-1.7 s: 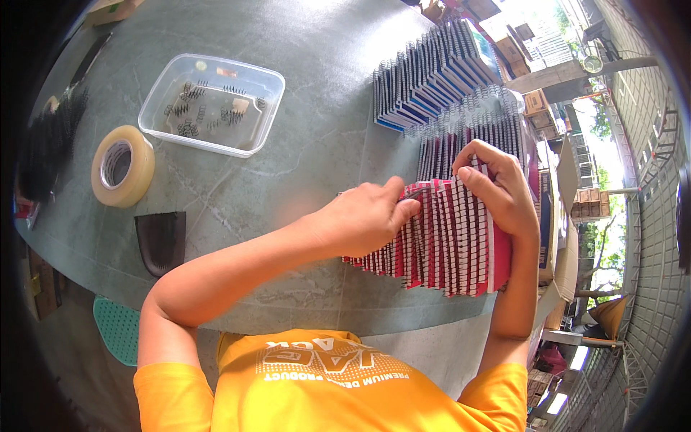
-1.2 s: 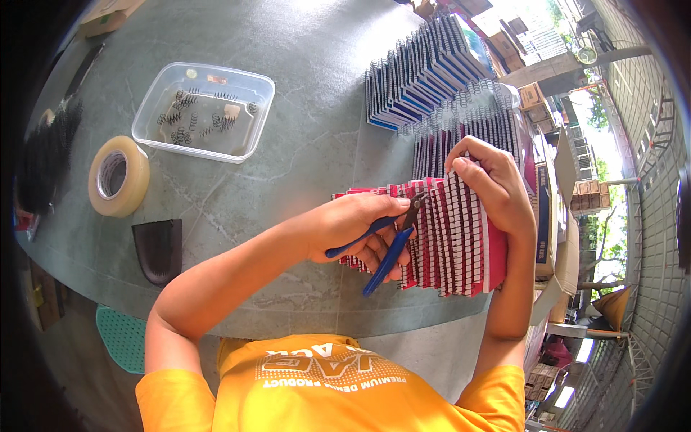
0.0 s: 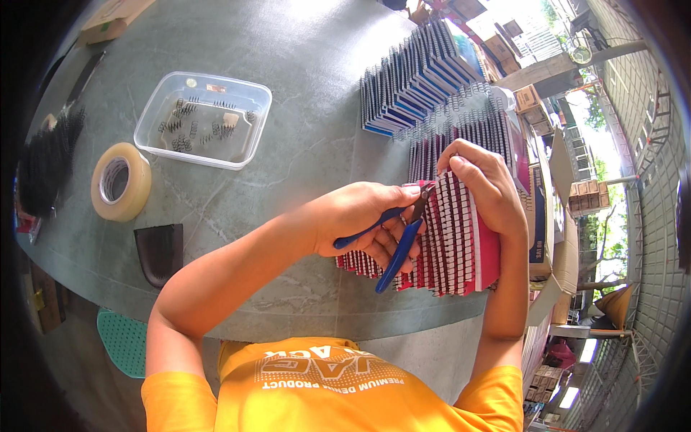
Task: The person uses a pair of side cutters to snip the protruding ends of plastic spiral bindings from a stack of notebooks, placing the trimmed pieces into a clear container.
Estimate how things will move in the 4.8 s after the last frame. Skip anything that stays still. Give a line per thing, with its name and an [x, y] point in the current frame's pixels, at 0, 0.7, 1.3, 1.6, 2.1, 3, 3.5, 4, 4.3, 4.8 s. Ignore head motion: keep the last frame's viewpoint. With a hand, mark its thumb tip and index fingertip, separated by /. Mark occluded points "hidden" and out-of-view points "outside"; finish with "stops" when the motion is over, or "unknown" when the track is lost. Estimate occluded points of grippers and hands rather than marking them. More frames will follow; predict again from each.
blue-handled side cutters: [404, 221] [414, 190] [388, 217] [420, 193] [237, 205] [244, 214] stops
stack of pink spiral notebooks: [434, 238] [438, 236] [440, 233] [440, 233] [423, 236] [407, 220] [400, 215] [389, 215] [383, 185] [461, 256]
left hand: [413, 189]/[415, 231] [424, 192]/[397, 191] [426, 183]/[403, 201] [433, 167]/[416, 187] [273, 214]/[261, 195] [377, 188]/[373, 187] [348, 183]/[354, 191] [328, 220]/[330, 195] [317, 229]/[302, 202] [380, 97]/[365, 76]
right hand: [457, 162]/[448, 169] [460, 156]/[448, 168] [467, 153]/[455, 157] [462, 154]/[453, 154] [565, 142]/[550, 129] [329, 291]/[304, 287] [387, 248]/[350, 253] [384, 213]/[369, 198] [378, 181]/[359, 170] [447, 118]/[404, 109]

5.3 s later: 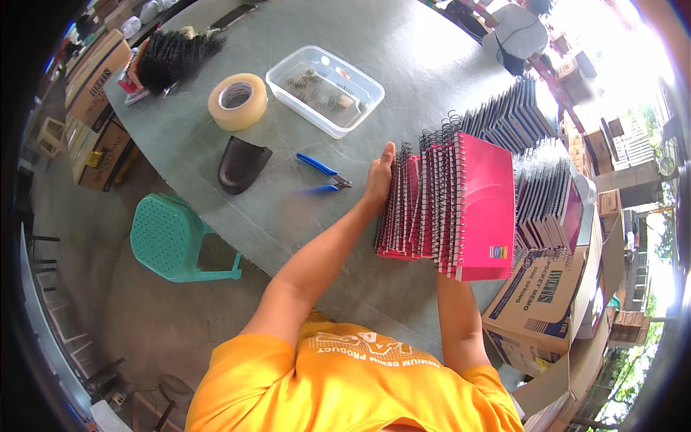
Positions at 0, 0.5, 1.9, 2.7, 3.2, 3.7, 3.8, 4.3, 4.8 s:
blue-handled side cutters: [326, 178] [326, 178] [326, 178] [326, 178] [337, 186] [396, 213] [399, 221] [408, 194] [408, 171]
stack of pink spiral notebooks: [448, 207] [459, 216] [488, 227] [456, 227] [452, 260] [461, 265] stops
left hand: [383, 143]/[398, 171] [397, 131]/[419, 142] outside/[389, 428] [330, 213]/[347, 184] [313, 190]/[343, 173] [409, 227]/[400, 216] [409, 235]/[401, 222] [404, 206]/[404, 201] [422, 187]/[415, 174]
right hand: [470, 192]/[436, 184] [519, 194]/[475, 183] [525, 177]/[502, 150] [511, 195]/[467, 174] [452, 241]/[411, 231] [450, 238]/[411, 235] [457, 229]/[418, 229] [467, 203]/[433, 203] [542, 281]/[517, 251]

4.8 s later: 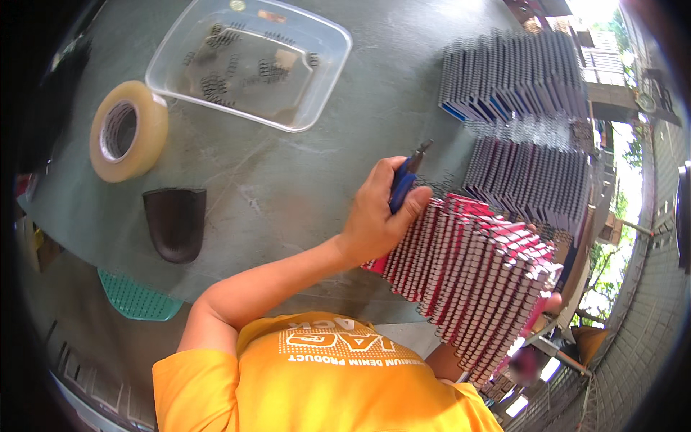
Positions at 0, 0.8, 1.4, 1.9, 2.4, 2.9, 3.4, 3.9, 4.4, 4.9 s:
blue-handled side cutters: [405, 178] [369, 169] [369, 166] [376, 168] [375, 170] [377, 178] [377, 164] [377, 179] [374, 181] [376, 170]
left hand: [427, 197]/[409, 167] [347, 180]/[354, 152] [349, 173]/[368, 154] [350, 175]/[363, 164] [350, 168]/[373, 154] [349, 176]/[360, 166] [364, 166]/[379, 156] [360, 175]/[376, 162] [353, 177]/[365, 165] [360, 169]/[376, 158]
right hand: [545, 269]/[523, 235] [491, 178]/[476, 168] [402, 174]/[391, 165] [399, 182]/[387, 170] [400, 177]/[391, 171] [402, 174]/[395, 173] [414, 170]/[396, 169] [422, 167]/[397, 165] [424, 165]/[395, 164] [421, 159]/[386, 167]

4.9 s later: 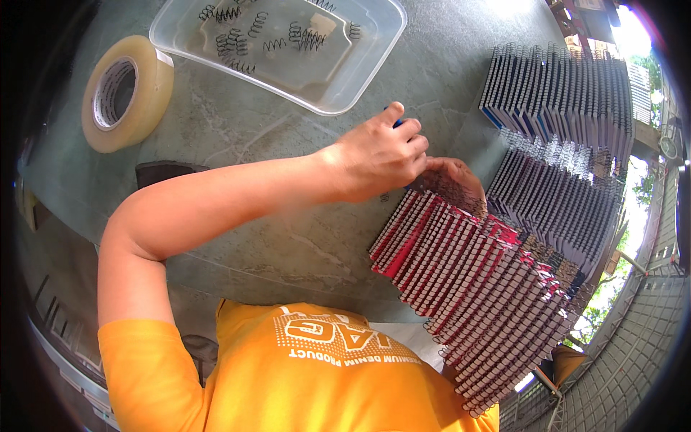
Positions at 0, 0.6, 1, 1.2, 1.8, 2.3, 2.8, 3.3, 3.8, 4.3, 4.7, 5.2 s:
blue-handled side cutters: [407, 170] [409, 182] [415, 172] [413, 171] [413, 186] [416, 188] [414, 190] [413, 192] [421, 192] [419, 194] [421, 203] [424, 196]
left hand: [387, 164]/[408, 154] [385, 169]/[395, 162] [397, 165]/[417, 156] [394, 164]/[415, 155] [386, 171]/[395, 162] [395, 177]/[411, 166] [391, 178]/[415, 163] [391, 183]/[411, 166] [400, 176]/[423, 163] [392, 181]/[413, 166] [393, 191]/[405, 181] [397, 185]/[430, 168]
right hand: [455, 166]/[415, 165] [449, 165]/[418, 163] [450, 166]/[417, 164] [447, 162]/[417, 166] [446, 160]/[416, 166] [447, 161]/[421, 172] [448, 157]/[418, 167] [450, 157]/[422, 172] stops

